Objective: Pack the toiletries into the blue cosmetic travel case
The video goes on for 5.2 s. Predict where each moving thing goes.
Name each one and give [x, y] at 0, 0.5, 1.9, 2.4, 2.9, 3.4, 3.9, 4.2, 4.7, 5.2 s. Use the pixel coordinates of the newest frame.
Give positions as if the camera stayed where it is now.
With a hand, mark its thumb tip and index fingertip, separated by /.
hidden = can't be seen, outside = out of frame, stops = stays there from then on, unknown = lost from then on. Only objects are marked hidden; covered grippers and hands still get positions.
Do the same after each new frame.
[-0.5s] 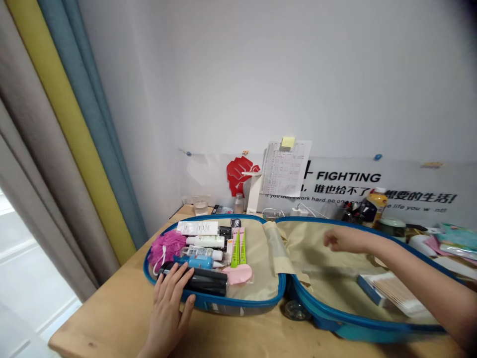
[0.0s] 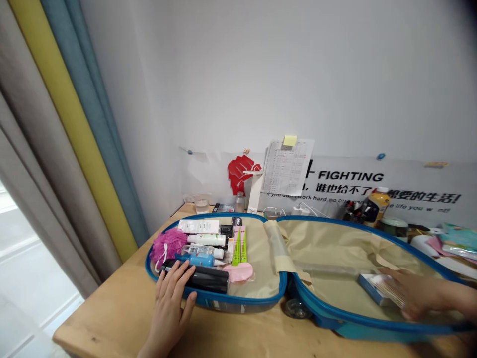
pack of cotton swabs: [368, 264] [345, 242] [237, 253] [237, 253] [237, 253] [237, 253] hidden hidden hidden hidden
small white and blue box: [375, 290] [375, 290] [375, 290] [375, 290] [386, 295] [289, 235] [229, 252] stops

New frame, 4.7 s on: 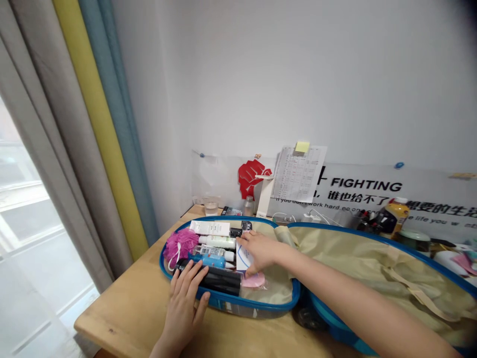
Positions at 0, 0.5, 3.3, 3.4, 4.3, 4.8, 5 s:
blue travel case: [316, 278] [316, 278] [297, 277] [287, 275] [249, 270] stops
small white and blue box: [244, 256] [244, 255] [190, 242] stops
left hand: [203, 289]/[207, 268] [203, 289]/[207, 268] [224, 295]/[227, 290] [214, 292]/[217, 287] [179, 284]/[186, 274] [170, 263]/[176, 249] [164, 264]/[170, 247]

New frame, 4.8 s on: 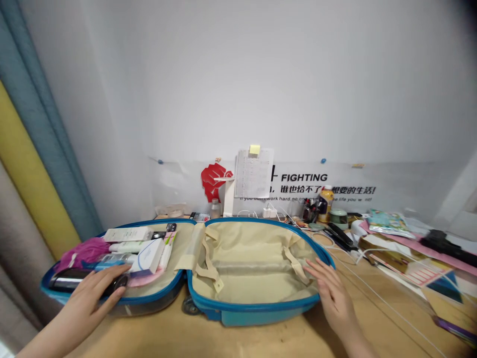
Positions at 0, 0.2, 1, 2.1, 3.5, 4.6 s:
small white and blue box: [148, 258] [148, 258] [152, 253] [281, 281] [289, 278] [289, 278]
long white carton: [127, 235] [127, 235] [127, 235] [127, 235] [127, 235] [140, 229]
left hand: [122, 287]/[130, 268] [113, 290]/[122, 269] [161, 258]/[139, 255] [278, 291]/[271, 262] [169, 224]/[170, 217] [132, 236]/[136, 227]

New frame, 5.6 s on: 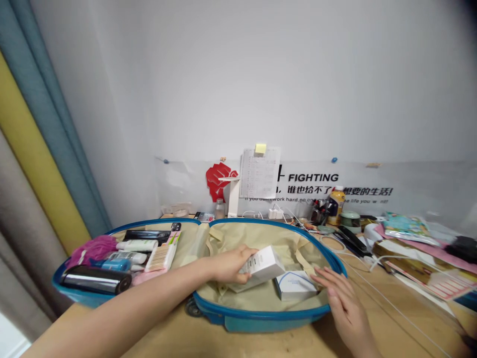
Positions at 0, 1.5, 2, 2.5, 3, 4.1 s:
long white carton: [257, 268] [250, 277] stops
large black bottle: [95, 280] [95, 280] [95, 280] [98, 280] [105, 266] [261, 298]
left hand: [248, 279]/[259, 252] [193, 238]/[205, 235] [78, 288]/[116, 264] [95, 281]/[117, 268] [109, 265]/[118, 256] [267, 311]/[262, 283]

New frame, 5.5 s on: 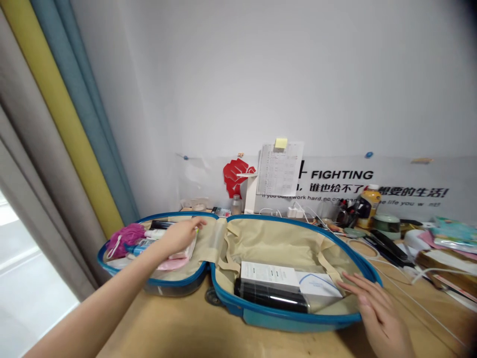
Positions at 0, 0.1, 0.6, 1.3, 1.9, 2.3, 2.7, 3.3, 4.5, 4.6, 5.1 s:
slim white bottle: [155, 235] [155, 235] [169, 233] [184, 215] [262, 250] [259, 254] [258, 256] [253, 255] stops
small blue bottle: [139, 250] [139, 250] [139, 250] [139, 250] [139, 250] [139, 250] [139, 250] [139, 250] [147, 249] [154, 241] [212, 213]
left hand: [193, 229]/[203, 225] [165, 226]/[174, 222] [168, 236]/[170, 228] [184, 221]/[187, 214] [262, 256]/[261, 249] [259, 260]/[257, 254] [259, 261]/[257, 255] [234, 227]/[235, 223] [142, 252]/[148, 245] [151, 249]/[154, 240] [216, 226]/[218, 207]

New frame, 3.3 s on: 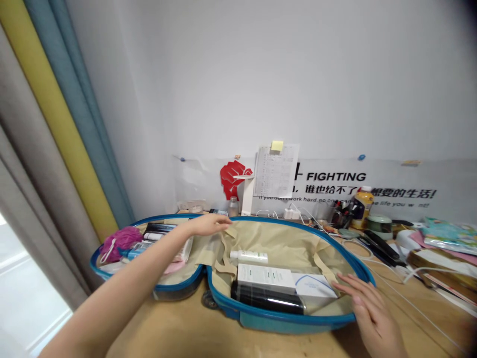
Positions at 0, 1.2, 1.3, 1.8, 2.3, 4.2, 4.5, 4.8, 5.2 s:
small blue bottle: [133, 254] [142, 252] [150, 244] [208, 215] [263, 238] [293, 261] stops
left hand: [231, 229]/[232, 225] [138, 256]/[143, 248] [146, 252]/[150, 243] [213, 228]/[215, 209] [270, 251]/[272, 231] unknown

